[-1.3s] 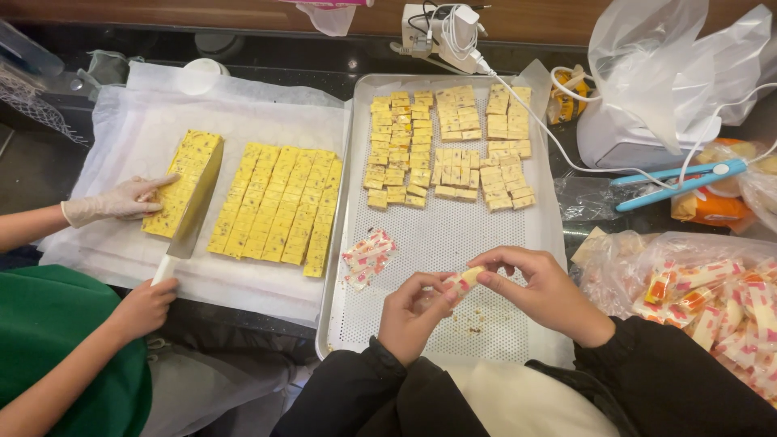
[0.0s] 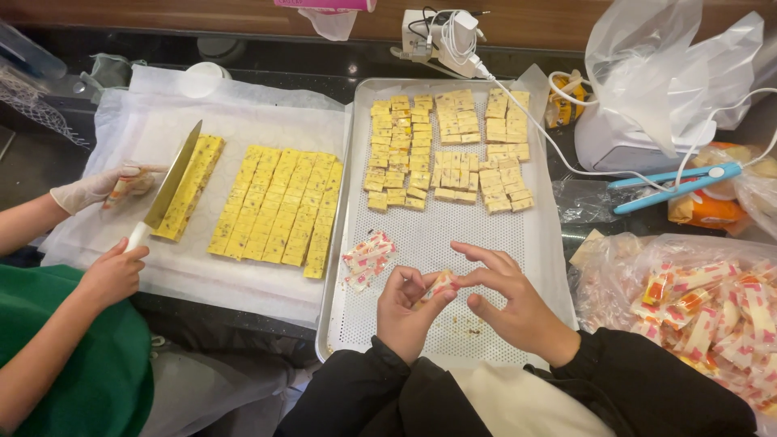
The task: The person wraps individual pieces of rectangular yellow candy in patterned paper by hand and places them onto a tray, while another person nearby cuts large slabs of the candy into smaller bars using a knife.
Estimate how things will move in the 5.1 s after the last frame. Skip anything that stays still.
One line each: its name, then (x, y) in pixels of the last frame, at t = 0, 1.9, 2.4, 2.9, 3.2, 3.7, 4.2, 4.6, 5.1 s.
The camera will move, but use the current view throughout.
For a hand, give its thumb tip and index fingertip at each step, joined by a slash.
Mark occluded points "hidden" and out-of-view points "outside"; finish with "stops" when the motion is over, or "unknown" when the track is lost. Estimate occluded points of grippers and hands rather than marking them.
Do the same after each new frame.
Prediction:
pink patterned candy wrapper: hidden (378, 251) (398, 251) (458, 269) (461, 273) (469, 293) (478, 307) (464, 326) (468, 263)
left hand: (451, 292)/(421, 293) (379, 264)/(373, 250) (409, 260)/(394, 251) (464, 279)/(444, 269) (466, 288)/(450, 272) (470, 299)/(468, 279) (445, 281)/(430, 265) (470, 291)/(461, 278) (458, 289)/(456, 275)

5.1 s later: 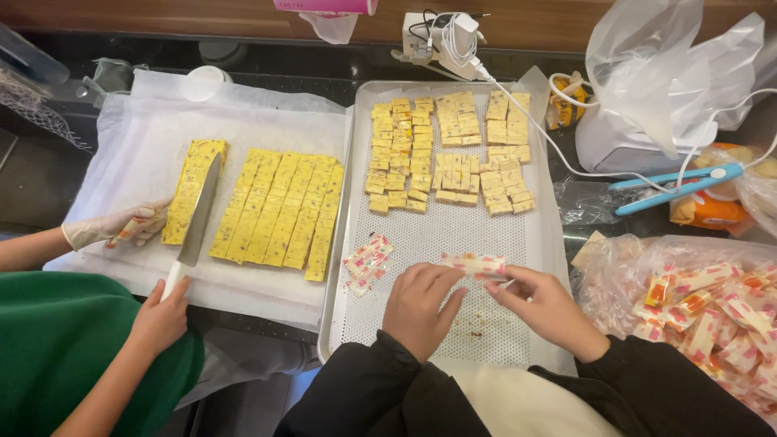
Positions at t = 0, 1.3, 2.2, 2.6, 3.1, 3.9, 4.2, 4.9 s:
pink patterned candy wrapper: (474, 263) (406, 338) (373, 312) (431, 290) (464, 277) (511, 273) (491, 275) (479, 310)
yellow candy piece: hidden hidden (406, 237) (471, 258) (517, 253) (517, 253) (504, 253) (507, 278)
left hand: (464, 290)/(461, 275) (415, 340)/(413, 333) (368, 309)/(373, 308) (425, 293)/(427, 288) (462, 285)/(462, 276) (510, 276)/(510, 269) (495, 280)/(489, 279) (486, 293)/(484, 297)
right hand: (489, 292)/(478, 268) (394, 206)/(367, 205) (404, 256)/(400, 226) (477, 268)/(469, 259) (518, 268)/(521, 248) (510, 275)/(527, 248) (500, 262)/(506, 252) (498, 301)/(512, 275)

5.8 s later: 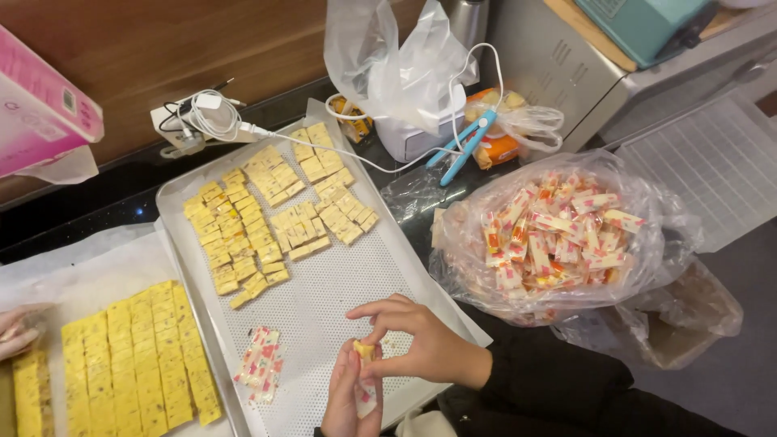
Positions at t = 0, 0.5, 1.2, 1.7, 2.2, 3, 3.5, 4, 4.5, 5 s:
pink patterned candy wrapper: (365, 385) (383, 354) (420, 327) (429, 306) hidden hidden hidden hidden hidden hidden
yellow candy piece: (363, 352) (379, 322) hidden hidden hidden hidden hidden hidden hidden hidden
pink patterned candy wrapper: hidden hidden hidden hidden hidden hidden hidden hidden (266, 346) (405, 323)
left hand: (353, 351)/(358, 344) (377, 332)/(388, 322) (417, 320)/(422, 317) (430, 299)/(436, 299) (280, 333)/(271, 326) (263, 361)/(250, 355) (262, 363)/(256, 355) (268, 360)/(263, 350) (281, 348)/(276, 362) (425, 325)/(408, 334)
right hand: (364, 375)/(374, 352) (397, 341)/(378, 302) (434, 329)/(423, 322) (433, 325)/(410, 316) (521, 234)/(506, 223) (493, 239)/(472, 216) (487, 248)/(460, 227) (472, 253)/(455, 236) (477, 270)/(452, 249) (407, 311)/(386, 296)

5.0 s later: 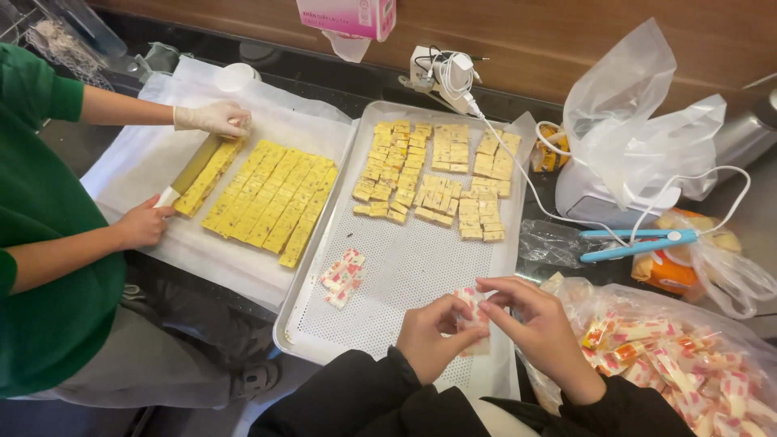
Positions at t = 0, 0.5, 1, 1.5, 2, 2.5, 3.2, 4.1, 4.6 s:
pink patterned candy wrapper: (472, 316) (468, 306) (475, 321) (451, 301) (377, 327) (347, 375) (354, 339) (438, 324) (446, 328)
yellow candy piece: hidden hidden hidden hidden hidden hidden (364, 215) (472, 310) (480, 309)
left hand: (486, 332)/(467, 326) (466, 311)/(442, 307) (474, 330)/(461, 326) (449, 314)/(442, 303) (383, 330)/(376, 338) (349, 370)/(347, 377) (363, 346)/(352, 351) (447, 334)/(438, 333) (451, 320)/(446, 324)
right hand: (483, 308)/(476, 285) (480, 315)/(473, 294) (474, 342)/(463, 328) (457, 331)/(444, 306) (400, 295)/(380, 281) (365, 208)/(353, 201) (362, 221)/(363, 215) (484, 319)/(470, 308) (500, 313)/(480, 304)

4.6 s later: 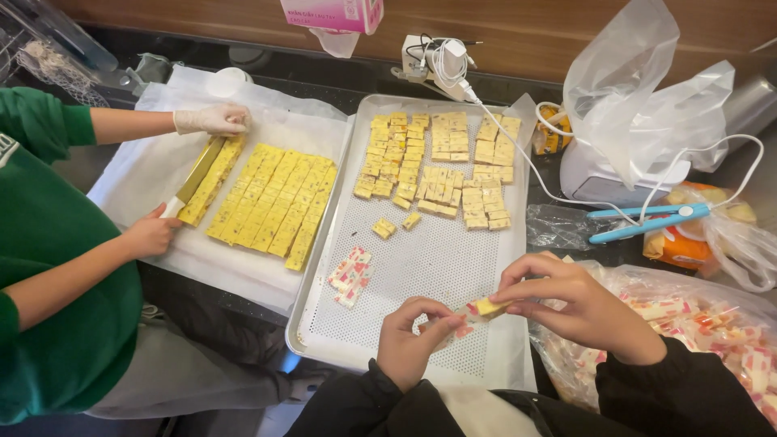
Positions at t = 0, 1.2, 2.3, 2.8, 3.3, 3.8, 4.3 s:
pink patterned candy wrapper: (455, 327) (489, 323) hidden hidden hidden hidden hidden
pink patterned candy wrapper: hidden hidden (359, 260) (357, 262) (425, 266) (478, 289) (489, 307)
left hand: (460, 318)/(455, 322) (493, 317)/(458, 322) (355, 278)/(343, 272) (350, 267)/(345, 275) (427, 283)/(432, 281) (474, 303)/(469, 307) (480, 322)/(473, 319)
right hand: (509, 310)/(488, 302) (487, 339)/(484, 325) (708, 319)/(710, 288) (594, 308)/(586, 276) (500, 306)/(491, 260) (507, 298)/(499, 278) (503, 319)/(491, 312)

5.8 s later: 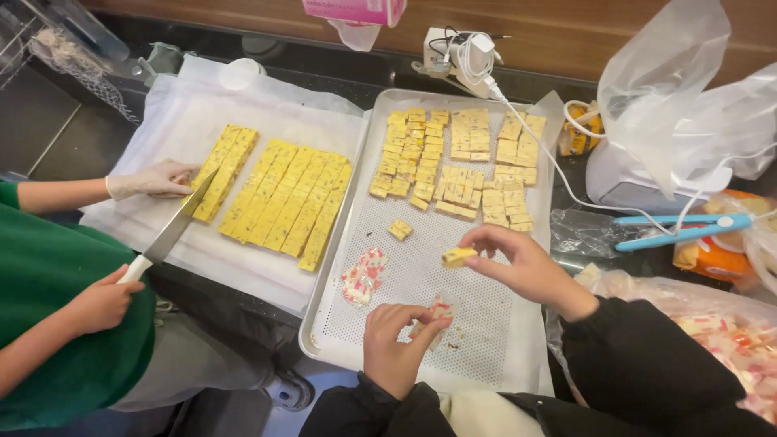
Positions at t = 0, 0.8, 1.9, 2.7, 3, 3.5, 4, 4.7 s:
pink patterned candy wrapper: (436, 319) (496, 361) (517, 329) hidden hidden hidden hidden hidden
yellow candy piece: (458, 256) (535, 328) hidden hidden hidden hidden hidden hidden
pink patterned candy wrapper: hidden hidden hidden hidden hidden hidden (358, 271) (401, 326)
left hand: (448, 322)/(432, 326) (509, 364)/(492, 356) (520, 328)/(503, 332) (381, 283)/(377, 278) (370, 275)/(358, 268) (366, 283)/(357, 283) (358, 274)/(361, 275) (423, 318)/(406, 337)
right hand: (465, 259)/(458, 251) (545, 333)/(529, 323) (534, 350)/(528, 342) outside (650, 315)/(648, 288) (476, 331)/(466, 313) (437, 325)/(435, 306) (419, 329)/(410, 307)

